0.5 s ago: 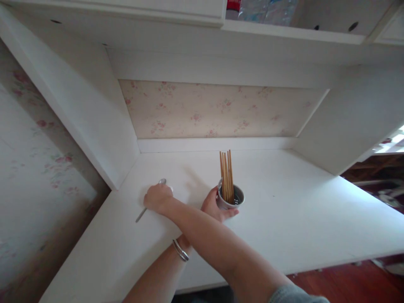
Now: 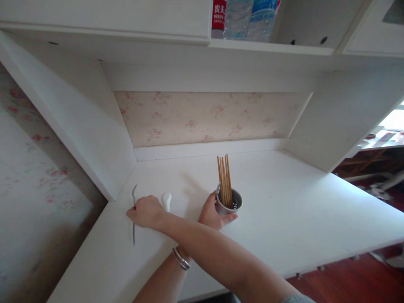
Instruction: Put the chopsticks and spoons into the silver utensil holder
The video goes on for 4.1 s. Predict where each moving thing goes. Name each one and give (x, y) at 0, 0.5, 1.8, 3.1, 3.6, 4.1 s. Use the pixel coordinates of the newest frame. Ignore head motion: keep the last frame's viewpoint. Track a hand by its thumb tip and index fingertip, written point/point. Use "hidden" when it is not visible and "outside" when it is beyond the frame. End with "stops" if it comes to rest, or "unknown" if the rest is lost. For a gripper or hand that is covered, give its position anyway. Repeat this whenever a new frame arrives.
long-handled metal spoon: (134, 213) (219, 178) (234, 182) stops
white ceramic spoon: (167, 200) (167, 200) (167, 200) (206, 177) (232, 187) (231, 201)
silver utensil holder: (228, 204) (222, 210) (225, 207) (226, 210) stops
left hand: (238, 215)/(225, 194) (232, 214)/(221, 192) (231, 220)/(225, 196) (211, 181)/(207, 183) (227, 192)/(224, 193) (223, 195)/(226, 192)
right hand: (131, 213)/(135, 217) (216, 177)/(212, 180) (227, 201)/(224, 187) (227, 203)/(224, 189) (226, 206)/(223, 191) (225, 211)/(223, 188)

